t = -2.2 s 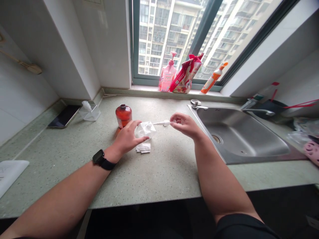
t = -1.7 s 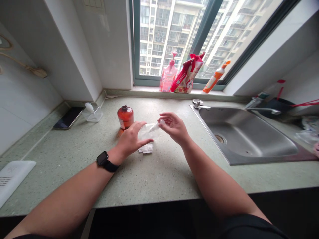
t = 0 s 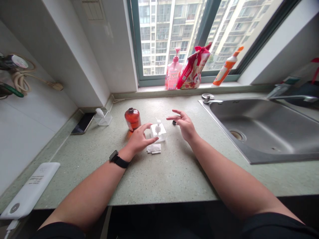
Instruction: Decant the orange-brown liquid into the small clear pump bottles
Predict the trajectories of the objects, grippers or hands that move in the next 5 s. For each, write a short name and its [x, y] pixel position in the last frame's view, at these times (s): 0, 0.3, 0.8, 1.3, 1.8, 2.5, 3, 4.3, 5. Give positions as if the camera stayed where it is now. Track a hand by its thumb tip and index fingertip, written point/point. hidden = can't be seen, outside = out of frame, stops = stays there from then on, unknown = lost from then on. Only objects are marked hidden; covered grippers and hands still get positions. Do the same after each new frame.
amber bottle: [133, 119] [133, 119] [133, 119] [133, 119] [133, 119] [133, 119] [133, 119] [139, 123] [139, 124]
clear square bottle: [157, 133] [157, 134] [157, 132] [155, 133] [155, 128] [88, 129] [91, 132] stops
white pump head with tube: [159, 125] [159, 125] [159, 124] [162, 126] [155, 118] [85, 118] [88, 124] stops
small black screw cap: [174, 123] [174, 123] [174, 123] [174, 123] [174, 123] [174, 122] [174, 120] [136, 110] [134, 114]
left hand: [157, 138]/[153, 126] [158, 139]/[154, 126] [157, 138]/[153, 126] [161, 141]/[155, 125] [158, 139]/[146, 122] [96, 128]/[81, 125] [99, 126]/[82, 121] [145, 129]/[137, 117] [145, 129]/[137, 118]
right hand: [175, 124]/[171, 112] [167, 131]/[160, 117] [164, 127]/[161, 118] [158, 131]/[158, 128] [171, 122]/[165, 114] [173, 124]/[170, 120] [173, 121]/[170, 118] [135, 110]/[138, 109] [135, 113]/[135, 112]

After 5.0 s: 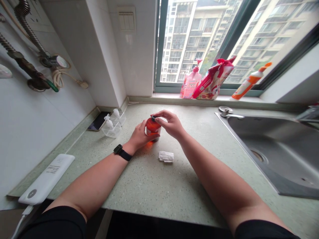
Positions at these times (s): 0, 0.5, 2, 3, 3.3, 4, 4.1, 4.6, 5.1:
amber bottle: [153, 129] [154, 129] [149, 124] [129, 118] stops
small black screw cap: [153, 119] [155, 118] [151, 115] [128, 109] stops
left hand: [158, 135]/[152, 123] [159, 135]/[152, 122] [156, 131]/[147, 119] [136, 118]/[124, 106] [148, 126]/[145, 123] [160, 133]/[150, 145] [159, 133]/[150, 145] [157, 132]/[149, 143] [157, 133]/[149, 142]
right hand: [154, 119]/[153, 118] [163, 111]/[159, 109] [157, 116]/[156, 112] [168, 122]/[166, 117] [172, 122]/[170, 119] [174, 138]/[180, 147] stops

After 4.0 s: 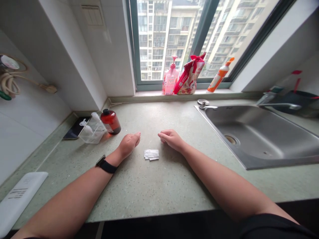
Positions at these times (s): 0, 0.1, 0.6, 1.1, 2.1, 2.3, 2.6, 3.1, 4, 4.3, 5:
amber bottle: [111, 122] [111, 122] [111, 122] [111, 122] [110, 122] [117, 121] [138, 127] [151, 130] stops
small black screw cap: [106, 112] [106, 112] [106, 112] [106, 112] [107, 113] [115, 112] [136, 115] [151, 118] stops
left hand: [142, 132]/[134, 146] [141, 132]/[133, 145] [139, 132]/[133, 143] [140, 132]/[133, 143] [116, 122]/[102, 111] [124, 123]/[108, 110] [143, 130]/[129, 112] [158, 133]/[147, 116] [158, 130]/[150, 119] stops
right hand: [156, 135]/[164, 143] [157, 135]/[164, 143] [157, 136]/[164, 143] [157, 137]/[163, 143] [154, 138]/[159, 145] [155, 136]/[158, 142] [159, 121]/[159, 126] [150, 115]/[154, 117] [150, 119]/[148, 121] [155, 121]/[149, 113] [154, 121]/[152, 118]

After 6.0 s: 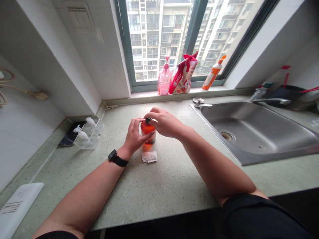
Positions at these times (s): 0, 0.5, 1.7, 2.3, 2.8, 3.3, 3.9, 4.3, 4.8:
amber bottle: [148, 131] [149, 132] [156, 122] [159, 120] stops
clear square bottle: [84, 141] [84, 141] [84, 141] [84, 141] [82, 143] [111, 140] [138, 141] stops
white pump head with tube: [81, 133] [81, 133] [81, 133] [81, 133] [82, 133] [119, 129] [144, 134] stops
small black screw cap: [148, 120] [165, 104] [177, 134] stops
left hand: [154, 132]/[145, 122] [154, 133]/[145, 123] [163, 122]/[153, 113] [142, 125]/[135, 112] [93, 143]/[74, 140] [121, 144]/[111, 133] [146, 148]/[140, 136] stops
right hand: [150, 121]/[144, 121] [165, 108]/[160, 105] [176, 138]/[174, 129] [175, 135]/[174, 122] [175, 132]/[177, 118] [178, 129]/[177, 126] [139, 139]/[145, 136] [140, 138]/[145, 137] [140, 138]/[143, 136]

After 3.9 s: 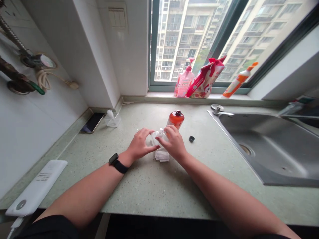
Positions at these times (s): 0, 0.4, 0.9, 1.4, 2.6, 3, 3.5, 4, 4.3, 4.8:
white pump head with tube: [161, 133] [162, 134] [162, 134] [162, 133] [162, 133] [163, 133] [163, 133] [174, 132] [180, 134] [181, 133]
right hand: [156, 137]/[161, 135] [157, 136]/[162, 136] [157, 136]/[159, 135] [159, 138]/[160, 135] [158, 138]/[158, 133] [161, 139]/[160, 134] [160, 138]/[160, 134] [171, 136]/[171, 132] [176, 138]/[178, 134] [183, 138]/[180, 132]

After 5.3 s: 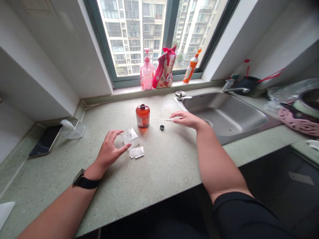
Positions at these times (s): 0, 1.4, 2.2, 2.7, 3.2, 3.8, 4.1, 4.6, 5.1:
amber bottle: [143, 116] [143, 116] [143, 117] [143, 116] [139, 117] [138, 119] stops
clear square bottle: [130, 139] [127, 138] [125, 133] [126, 133] [122, 131] [120, 133] [121, 133] [120, 136] [121, 135]
left hand: [130, 143]/[124, 133] [128, 142]/[122, 132] [127, 136]/[120, 127] [128, 139]/[120, 129] [128, 138]/[119, 127] [128, 139]/[120, 128] stops
right hand: [171, 122]/[169, 120] [174, 111]/[172, 114] [137, 123]/[148, 109] [138, 122]/[146, 111] [138, 126]/[142, 111] [143, 124]/[140, 113] stops

